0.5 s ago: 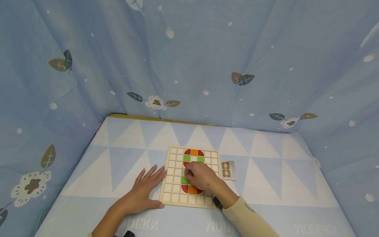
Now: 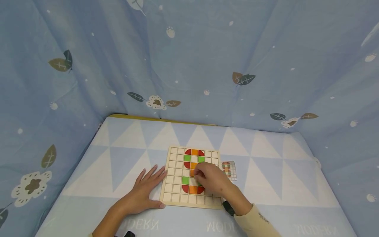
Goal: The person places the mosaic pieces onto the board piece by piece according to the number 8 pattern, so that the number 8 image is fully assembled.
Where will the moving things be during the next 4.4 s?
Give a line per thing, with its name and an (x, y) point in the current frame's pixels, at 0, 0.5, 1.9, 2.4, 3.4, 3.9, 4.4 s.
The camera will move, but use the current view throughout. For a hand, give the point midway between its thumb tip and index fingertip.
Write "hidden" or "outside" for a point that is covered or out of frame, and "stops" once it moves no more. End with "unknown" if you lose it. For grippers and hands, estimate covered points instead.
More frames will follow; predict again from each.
red quarter-circle mosaic tile: (240, 211) (240, 211) (199, 172) (186, 173) stops
right hand: (194, 178) (231, 197) (195, 171) (183, 171) (220, 173) (243, 176) (242, 178)

